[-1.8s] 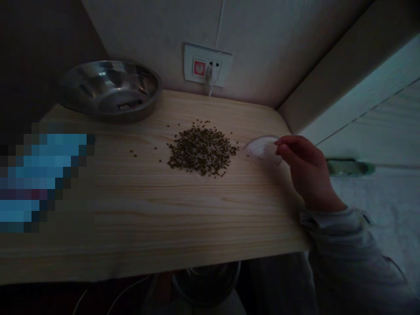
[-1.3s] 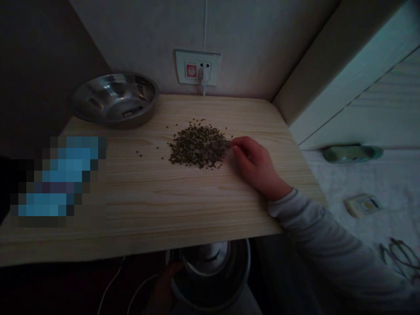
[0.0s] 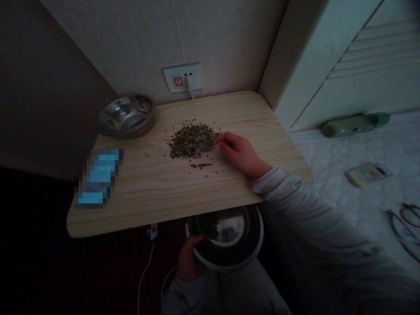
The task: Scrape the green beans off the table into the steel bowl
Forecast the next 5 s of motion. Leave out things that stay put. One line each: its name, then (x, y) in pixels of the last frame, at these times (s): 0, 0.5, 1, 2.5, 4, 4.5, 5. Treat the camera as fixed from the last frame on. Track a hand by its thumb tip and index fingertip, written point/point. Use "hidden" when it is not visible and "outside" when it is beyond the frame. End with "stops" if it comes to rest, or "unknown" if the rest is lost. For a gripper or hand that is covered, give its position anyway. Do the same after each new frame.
clear plastic protractor: (207, 148) (223, 147) (224, 161) (207, 204) (211, 177) (214, 173) (212, 164)
steel bowl: (225, 233) (222, 233) (217, 232) (216, 232) (216, 234) stops
left hand: (202, 235)/(204, 234) (206, 245)/(209, 236) (202, 245)/(203, 236) (197, 242)/(199, 231) (199, 245)/(201, 238) (201, 247)/(202, 235) (202, 249)/(201, 230)
right hand: (221, 145)/(216, 146) (236, 139)/(232, 144) (238, 155)/(233, 157) (216, 196)/(216, 194) (219, 181)/(221, 176) (228, 177)/(227, 174) (224, 169)/(224, 165)

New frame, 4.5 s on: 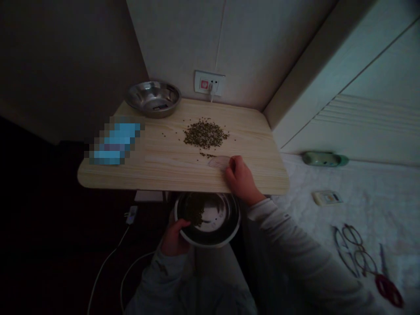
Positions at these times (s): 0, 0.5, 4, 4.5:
clear plastic protractor: (219, 163) (218, 156) (242, 171) (215, 168)
steel bowl: (207, 215) (208, 216) (218, 216) (210, 215)
left hand: (192, 221)/(196, 212) (193, 223)/(195, 208) (201, 219)/(202, 212) (192, 219)/(196, 213)
right hand: (229, 169)/(228, 166) (227, 162)/(227, 159) (251, 177)/(252, 176) (226, 174)/(226, 174)

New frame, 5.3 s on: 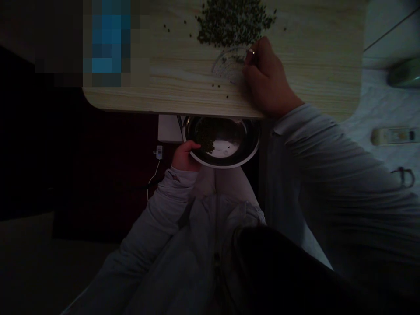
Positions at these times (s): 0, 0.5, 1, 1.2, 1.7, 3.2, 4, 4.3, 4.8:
clear plastic protractor: (230, 65) (223, 73) (221, 79) (219, 81) (217, 90) (221, 103) (240, 79) (239, 77) (243, 68)
steel bowl: (221, 138) (219, 140) (217, 141) (216, 142) (219, 141) (222, 144) (224, 149) stops
right hand: (248, 70)/(243, 70) (241, 77)/(239, 76) (236, 79)/(233, 80) (235, 81)/(232, 82) (233, 89)/(229, 89) (236, 104)/(235, 104) (258, 78)/(259, 78) (258, 77)/(261, 75) (263, 71)/(264, 69)

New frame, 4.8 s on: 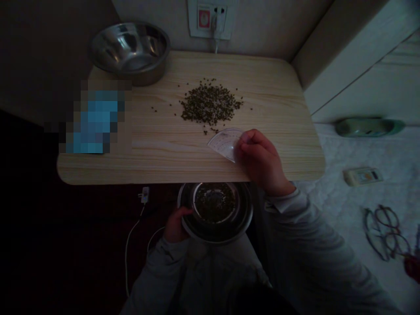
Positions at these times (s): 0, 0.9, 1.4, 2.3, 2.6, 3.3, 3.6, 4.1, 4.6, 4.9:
clear plastic protractor: (225, 144) (244, 121) (234, 127) (227, 127) (221, 127) (222, 135) (226, 127) (224, 129) (220, 130) (218, 133)
right hand: (243, 147)/(244, 146) (256, 124)/(253, 123) (250, 128)/(245, 128) (242, 130)/(236, 127) (237, 131)/(229, 128) (239, 134)/(233, 134) (242, 129)/(237, 127) (240, 131)/(233, 129) (237, 133)/(230, 129) (235, 135)/(228, 131)

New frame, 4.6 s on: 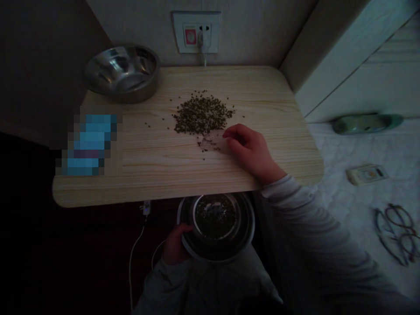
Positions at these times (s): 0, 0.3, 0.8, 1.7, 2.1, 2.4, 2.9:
clear plastic protractor: (213, 141) (212, 144) (213, 150) (214, 159) (216, 176) (215, 193) (234, 141)
left hand: (193, 226)/(196, 225) (193, 227)/(194, 227) (190, 226)/(192, 225) (194, 221)/(198, 215) (197, 221)/(203, 216) stops
right hand: (230, 142)/(223, 139) (229, 145)/(221, 142) (228, 146)/(223, 146) (228, 155)/(224, 155) (230, 173)/(227, 173) (233, 189)/(227, 187) (250, 142)/(245, 141)

